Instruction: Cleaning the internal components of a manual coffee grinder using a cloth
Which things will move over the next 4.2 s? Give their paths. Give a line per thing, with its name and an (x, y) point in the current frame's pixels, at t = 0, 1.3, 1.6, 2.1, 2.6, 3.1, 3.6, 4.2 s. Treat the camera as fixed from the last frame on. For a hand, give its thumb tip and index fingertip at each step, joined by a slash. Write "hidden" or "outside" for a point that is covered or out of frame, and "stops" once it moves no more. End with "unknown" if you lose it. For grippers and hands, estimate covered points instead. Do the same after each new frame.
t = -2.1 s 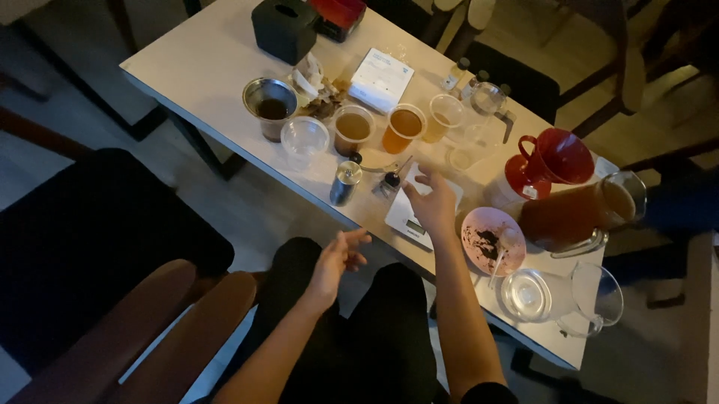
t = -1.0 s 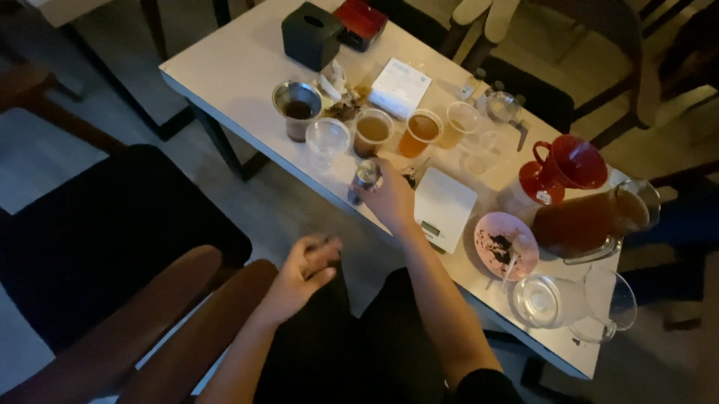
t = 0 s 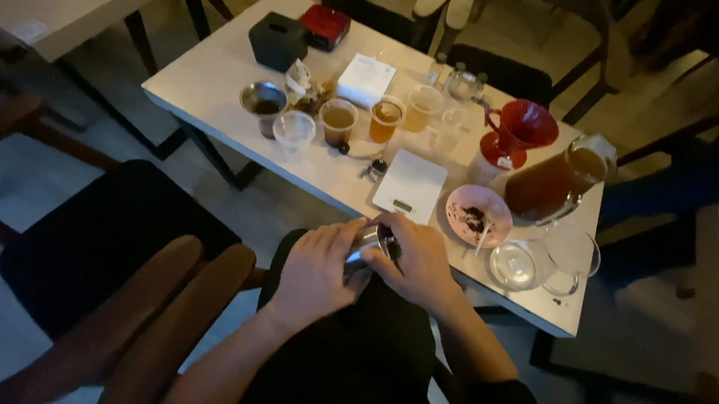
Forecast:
steel grinder catch cup: (351, 257) (324, 291) (320, 276) (316, 268) (331, 248) (343, 232) (347, 246) (331, 231)
steel grinder main body: (371, 244) (333, 257) (332, 250) (325, 242) (328, 205) (352, 217) (363, 231) (387, 211)
round steel grinder lid: (388, 241) (428, 199) (425, 202) (404, 207) (377, 200) (354, 195) stops
crumpled white cleaning cloth: hidden hidden hidden hidden hidden (368, 235) (378, 234) (390, 232)
left hand: (370, 268)/(360, 220) (340, 286)/(351, 263) (343, 270)/(351, 247) (339, 262)/(340, 245) (344, 207)/(334, 193) (360, 234)/(348, 189) (359, 252)/(355, 248) (348, 228)/(342, 214)
right hand: (364, 253)/(373, 225) (416, 212)/(426, 183) (412, 212)/(428, 193) (390, 220)/(398, 200) (357, 198)/(358, 187) (361, 217)/(361, 199) (336, 237)/(348, 221) (401, 192)/(380, 194)

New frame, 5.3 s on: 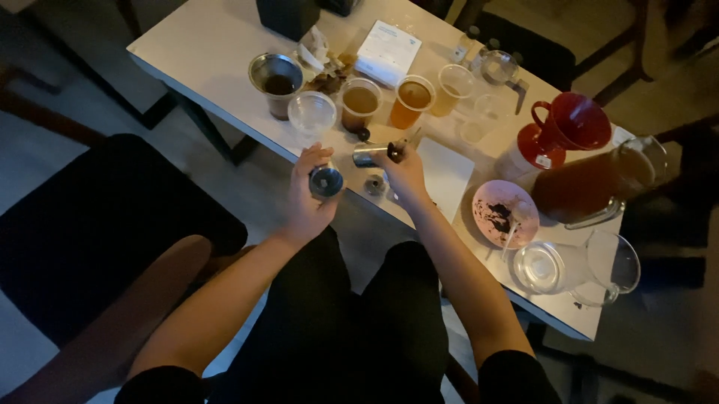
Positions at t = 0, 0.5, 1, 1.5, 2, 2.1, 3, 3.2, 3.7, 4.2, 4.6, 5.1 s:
steel grinder catch cup: (325, 182) (314, 171) (323, 176) (323, 177) (321, 177) (321, 176) (417, 207) (428, 207) (455, 237) (464, 275) (454, 267) (453, 271)
steel grinder main body: (377, 155) (356, 146) (359, 150) (359, 150) (358, 151) (358, 150) (370, 154) stops
crumpled white cleaning cloth: (393, 196) hidden hidden hidden hidden hidden (485, 270) hidden hidden hidden hidden hidden
left hand: (347, 182)/(329, 160) (334, 174)/(313, 154) (340, 181)/(323, 162) (339, 181)/(320, 161) (339, 180)/(318, 161) (339, 181)/(318, 162) (397, 186)/(430, 181) (402, 197)/(427, 185) (471, 271)/(440, 199) (522, 332)/(493, 266) (524, 315)/(491, 254) (518, 319)/(492, 266)
right hand: (375, 152)/(384, 147) (352, 150)/(368, 139) (363, 161)/(371, 143) (359, 167)/(370, 137) (360, 167)/(369, 139) (359, 166)/(369, 137) (481, 228)/(480, 215) (483, 247)/(495, 216) (453, 271)/(453, 221) (470, 305)/(452, 240) (476, 299)/(438, 248) (472, 284)/(449, 238)

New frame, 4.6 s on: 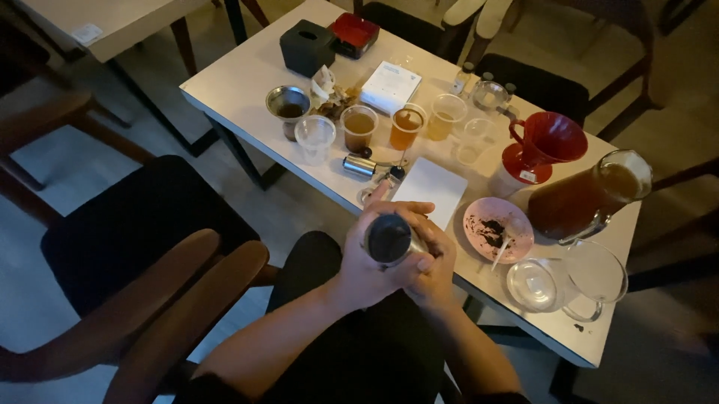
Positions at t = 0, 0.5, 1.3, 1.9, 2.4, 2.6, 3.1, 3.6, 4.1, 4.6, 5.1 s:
steel grinder catch cup: (392, 239) (394, 245) (402, 249) (402, 243) (393, 239) (396, 239) (395, 242) (390, 271) (377, 237) (387, 200) (401, 217)
crumpled white cleaning cloth: hidden hidden hidden hidden hidden hidden (393, 283) (387, 277) (382, 272) (390, 236) (402, 254)
left hand: (436, 271)/(412, 220) (434, 277)/(413, 231) (396, 247)/(409, 211) (385, 260)/(414, 195) (401, 271)/(389, 224) (390, 265)/(397, 230) (376, 238)/(384, 236) (386, 314)/(380, 294) (382, 266)/(374, 256) (374, 186)/(378, 187) (389, 230)/(395, 194)
right hand: (414, 270)/(394, 234) (415, 261)/(408, 228) (470, 277)/(465, 271) (389, 278)/(398, 271) (378, 261)/(378, 264) (388, 257)/(383, 260) (387, 257)/(381, 270) (386, 304)/(392, 288) (385, 238)/(383, 265) (395, 200)/(380, 215) (403, 224)/(392, 226)

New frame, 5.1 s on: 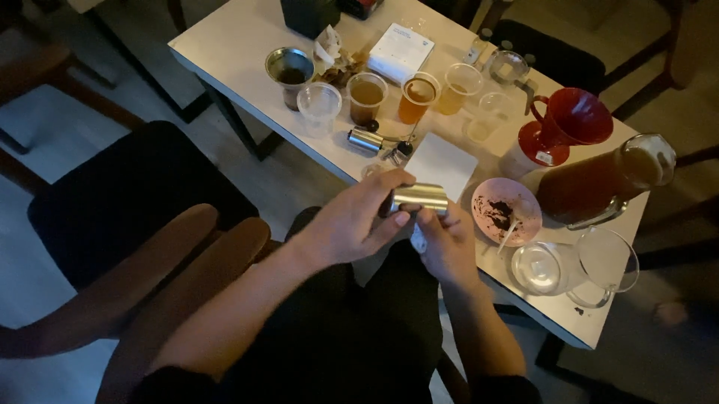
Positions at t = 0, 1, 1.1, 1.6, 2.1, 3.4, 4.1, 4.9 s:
steel grinder catch cup: (419, 200) (406, 214) (406, 218) (346, 214) (360, 219) (371, 222) (357, 223) (379, 232)
crumpled white cleaning cloth: (418, 239) (420, 251) (427, 247) (471, 225) (462, 229) (415, 204) (427, 198) (395, 266)
left hand: (406, 215)/(413, 175) (410, 253)/(402, 189) (412, 252)/(404, 193) (329, 183)/(362, 203) (345, 189)/(383, 208) (347, 199)/(369, 198) (326, 193)/(373, 212) (357, 210)/(385, 215)
right hand: (421, 208)/(407, 209) (427, 207)/(416, 209) (438, 204)/(404, 210) (490, 219)/(491, 191) (465, 228)/(474, 215) (404, 213)/(423, 183) (416, 200)/(440, 181) (398, 253)/(398, 262)

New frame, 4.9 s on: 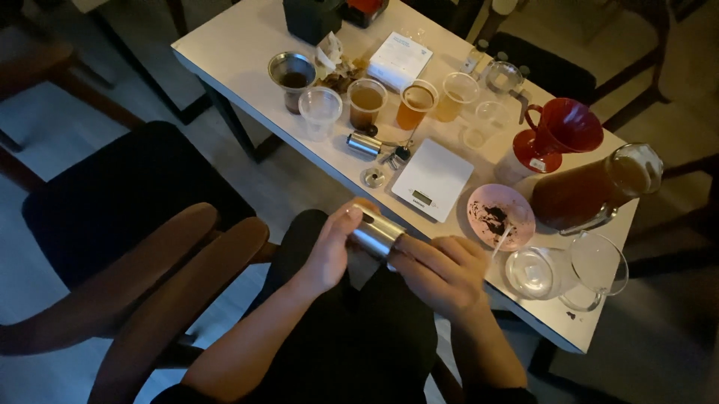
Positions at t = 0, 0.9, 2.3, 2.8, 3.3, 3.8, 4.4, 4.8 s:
steel grinder catch cup: (376, 232) (355, 231) (400, 222) (397, 215) (380, 222) (372, 242) (361, 242) (354, 225)
left hand: (356, 211)/(382, 217) (348, 208)/(353, 218) (392, 239)/(401, 184) (410, 209)/(400, 189) (383, 189)/(387, 203) (374, 271)/(364, 245) (354, 251)/(362, 234) (346, 188)/(356, 209)
right hand: (396, 253)/(395, 261) (353, 295)/(367, 291) (382, 236)/(379, 234) (375, 246)/(371, 232) (375, 236)/(383, 246) (377, 266)/(357, 235) (365, 283)/(342, 259) (347, 275)/(354, 260)

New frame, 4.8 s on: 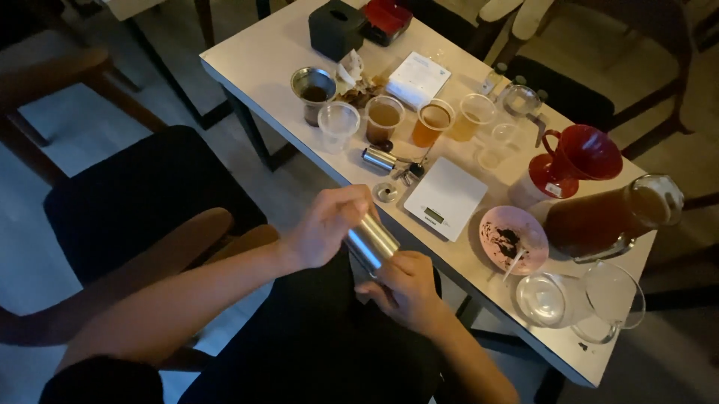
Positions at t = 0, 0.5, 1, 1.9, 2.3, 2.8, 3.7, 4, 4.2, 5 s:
steel grinder catch cup: (370, 240) (376, 251) (374, 235) (364, 238) (358, 242) (343, 244) (344, 256) (343, 260) (345, 262) (340, 233)
crumpled white cleaning cloth: hidden hidden hidden hidden (387, 264) hidden hidden (389, 287) (392, 286) (378, 242)
left hand: (365, 204)/(372, 225) (369, 281)/(377, 250) (378, 197)/(382, 228) (366, 213)/(359, 236) (355, 274)/(356, 228) (358, 249)/(353, 239) (345, 248)/(360, 262) (354, 288)/(363, 239) (350, 290)/(360, 239) (337, 249)/(345, 230)
right hand: (359, 289)/(366, 274) (381, 277)/(363, 274) (361, 249)/(372, 262) (354, 251)/(370, 275) (359, 263)/(354, 255) (355, 267)/(359, 273) (371, 285)/(370, 280) (364, 285)/(374, 288) (367, 285)/(371, 284) (360, 233)/(355, 230)

